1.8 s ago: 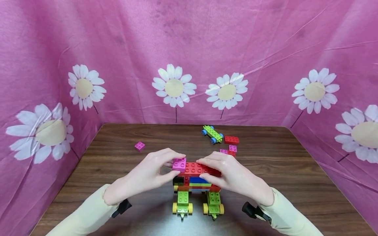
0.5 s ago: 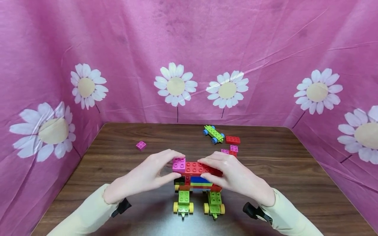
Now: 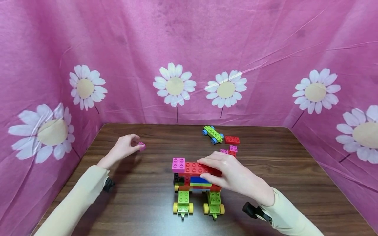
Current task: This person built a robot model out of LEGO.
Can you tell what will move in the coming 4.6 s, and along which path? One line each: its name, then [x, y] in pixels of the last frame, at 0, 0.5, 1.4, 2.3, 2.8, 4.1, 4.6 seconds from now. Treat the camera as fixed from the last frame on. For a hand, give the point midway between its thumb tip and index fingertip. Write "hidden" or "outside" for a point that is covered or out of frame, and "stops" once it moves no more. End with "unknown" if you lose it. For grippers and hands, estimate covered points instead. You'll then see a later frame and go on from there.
multicolored wheeled LEGO robot model: [198, 186] [198, 186] [201, 180] [201, 178] [201, 177] [207, 177] [208, 178]
pink square brick: [178, 165] [178, 165] [182, 160] [184, 156] [185, 157] [191, 155] [195, 156]
pink square brick: [141, 146] [141, 145] [170, 144] [177, 152] [177, 151] [181, 150] [189, 156]
left hand: [144, 144] [143, 150] [174, 145] [181, 153] [182, 153] [186, 153] [190, 156]
right hand: [202, 172] [203, 172] [206, 167] [191, 160] [188, 161] [198, 159] [200, 160]

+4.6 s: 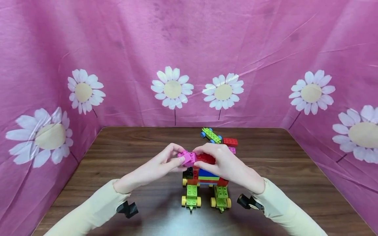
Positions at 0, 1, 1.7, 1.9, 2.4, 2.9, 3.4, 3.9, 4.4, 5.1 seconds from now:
right hand: [198, 162] [204, 165] [207, 163] [208, 164] [207, 164] [196, 160] [191, 162] stops

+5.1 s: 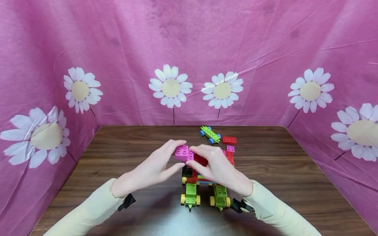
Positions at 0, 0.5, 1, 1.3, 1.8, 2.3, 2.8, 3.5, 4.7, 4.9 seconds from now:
multicolored wheeled LEGO robot model: [205, 178] [205, 178] [207, 178] [205, 178] [203, 178] [204, 177] [203, 178] [204, 178] [191, 178] [188, 178]
pink square brick: [190, 156] [191, 157] [191, 158] [188, 158] [186, 157] [186, 157] [186, 158] [186, 158] [170, 159] [167, 158]
pink square brick: [181, 152] [182, 152] [182, 153] [179, 153] [177, 153] [177, 152] [177, 153] [177, 153] [160, 154] [157, 154]
left hand: [188, 155] [189, 158] [198, 164] [196, 165] [194, 165] [194, 165] [194, 165] [198, 166] [186, 167] [183, 167]
right hand: [190, 160] [196, 160] [218, 162] [215, 163] [212, 163] [211, 168] [212, 170] [234, 144] [239, 149] [240, 151]

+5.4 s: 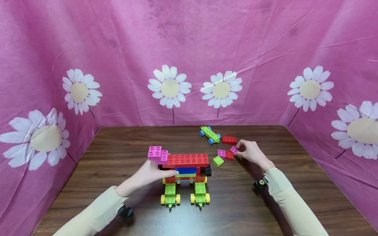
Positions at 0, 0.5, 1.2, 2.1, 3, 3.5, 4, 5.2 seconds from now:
pink square brick: [234, 150] [235, 142] [209, 153] [207, 155] stops
right hand: [241, 152] [241, 143] [214, 155] [208, 160] stops

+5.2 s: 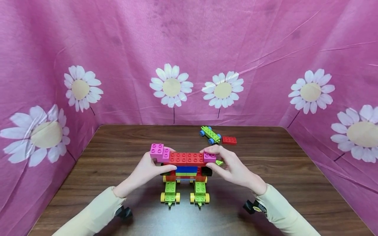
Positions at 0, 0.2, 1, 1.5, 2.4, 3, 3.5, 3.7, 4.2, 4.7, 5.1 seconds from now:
pink square brick: [223, 154] [223, 154] [223, 154] [223, 154] [223, 154] [223, 154] [222, 153] [222, 153] [225, 141] [219, 150] [218, 152]
left hand: [178, 159] [170, 152] [205, 164] [204, 163] [205, 162] [207, 160] [211, 159] [211, 159] [212, 159] [215, 161] [215, 161]
right hand: [210, 162] [210, 161] [209, 161] [211, 160] [212, 159] [227, 149] [225, 154] [225, 154] [228, 142] [221, 153] [219, 154]

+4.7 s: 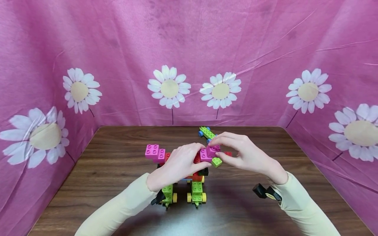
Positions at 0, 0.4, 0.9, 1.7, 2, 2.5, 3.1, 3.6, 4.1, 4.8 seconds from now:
left hand: [212, 160] [211, 161] [212, 160] [212, 160] [213, 159] [214, 162] [214, 160] [214, 160] [214, 162] [194, 164]

